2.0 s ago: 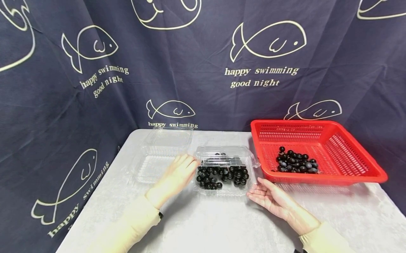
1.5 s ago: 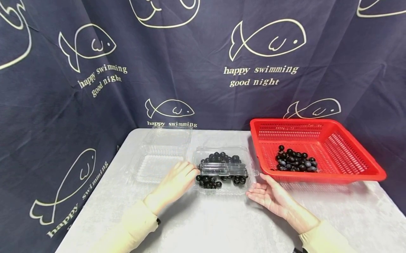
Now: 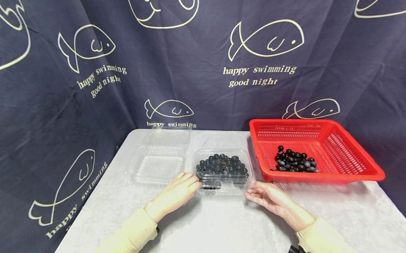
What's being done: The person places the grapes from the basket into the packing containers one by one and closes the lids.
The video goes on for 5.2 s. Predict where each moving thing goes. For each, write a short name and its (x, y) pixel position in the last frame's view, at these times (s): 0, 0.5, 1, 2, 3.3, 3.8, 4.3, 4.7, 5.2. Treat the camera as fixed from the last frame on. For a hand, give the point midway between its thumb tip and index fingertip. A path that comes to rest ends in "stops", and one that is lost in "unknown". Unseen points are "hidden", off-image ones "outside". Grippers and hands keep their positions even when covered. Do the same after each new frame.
left hand: (202, 189) (202, 186) (193, 178) (198, 184) (200, 192) (200, 192) (199, 193) (198, 192) (194, 191)
right hand: (255, 186) (255, 188) (255, 188) (255, 190) (254, 191) (255, 191) (255, 191) (254, 190) (265, 193)

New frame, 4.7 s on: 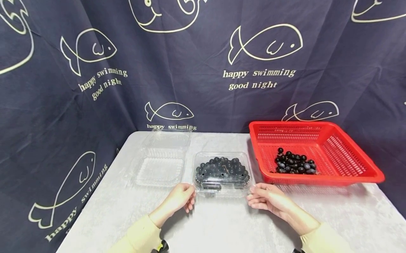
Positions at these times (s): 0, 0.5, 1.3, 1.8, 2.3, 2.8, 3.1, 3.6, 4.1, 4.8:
clear plastic clamshell container: (222, 174) (222, 174) (222, 174) (222, 174) (222, 173) (222, 173) (222, 171) (221, 165) (222, 159) (222, 152)
left hand: (199, 194) (194, 193) (218, 186) (228, 188) (229, 186) (228, 184) (228, 182) (228, 175) (228, 169) (228, 159)
right hand: (255, 192) (265, 195) (274, 177) (275, 174) (273, 176) stops

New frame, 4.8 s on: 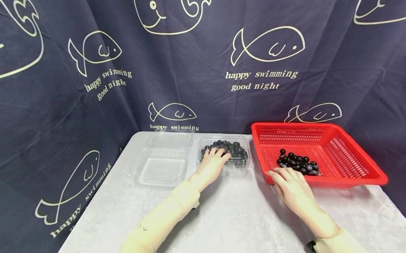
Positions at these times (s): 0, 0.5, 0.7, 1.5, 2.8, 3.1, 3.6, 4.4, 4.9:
clear plastic clamshell container: (224, 153) (224, 150) (224, 148) (224, 143) stops
left hand: (230, 160) (229, 154) (230, 152) (230, 147) (230, 144) (228, 145) (211, 142) (185, 143) (170, 150)
right hand: (275, 178) (275, 178) (274, 178) (274, 177) (274, 177) (274, 176) (280, 167) (292, 147) (295, 146)

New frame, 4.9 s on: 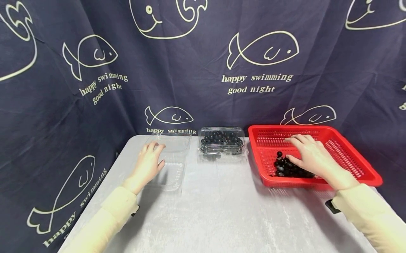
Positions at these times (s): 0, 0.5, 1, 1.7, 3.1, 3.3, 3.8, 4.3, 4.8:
clear plastic clamshell container: (162, 162) (162, 162) (162, 162) (162, 162) (166, 162) (167, 162) (168, 160) (171, 154) (183, 154)
left hand: (167, 154) (151, 161) (142, 163) (136, 164) (141, 169) (142, 168) (141, 165) (140, 161) (153, 159)
right hand: (291, 148) (292, 150) (289, 156) (285, 165) (286, 171) (287, 170) (288, 171) (291, 170) (292, 167)

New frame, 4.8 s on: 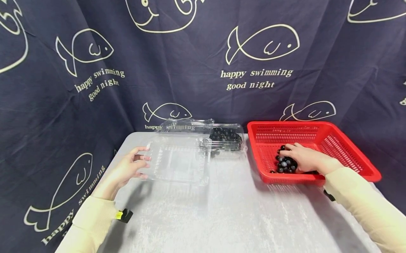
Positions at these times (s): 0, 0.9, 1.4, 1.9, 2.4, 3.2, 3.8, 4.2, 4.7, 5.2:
clear plastic clamshell container: (181, 151) (214, 164) (218, 165) (218, 165) (221, 165) (224, 163) (224, 161) (224, 163) stops
bunch of black grapes: (285, 158) (287, 156) (287, 154) (284, 152) (283, 151) (277, 144) (272, 138) (266, 142) (258, 153) (249, 168)
left hand: (151, 156) (182, 165) (189, 173) (191, 179) (194, 181) (198, 180) (200, 178) (199, 180) stops
right hand: (292, 164) (293, 164) (293, 161) (291, 152) (291, 146) (284, 136) (278, 129) (274, 134) (267, 145) (257, 160)

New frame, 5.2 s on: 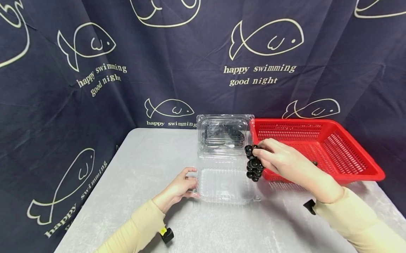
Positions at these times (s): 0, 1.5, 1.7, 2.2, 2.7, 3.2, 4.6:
bunch of black grapes: (254, 163) (243, 176) (241, 175) (237, 176) (235, 176) (229, 178) (229, 178)
right hand: (261, 155) (252, 171) (249, 171) (241, 170) (238, 170) (237, 172) (260, 155)

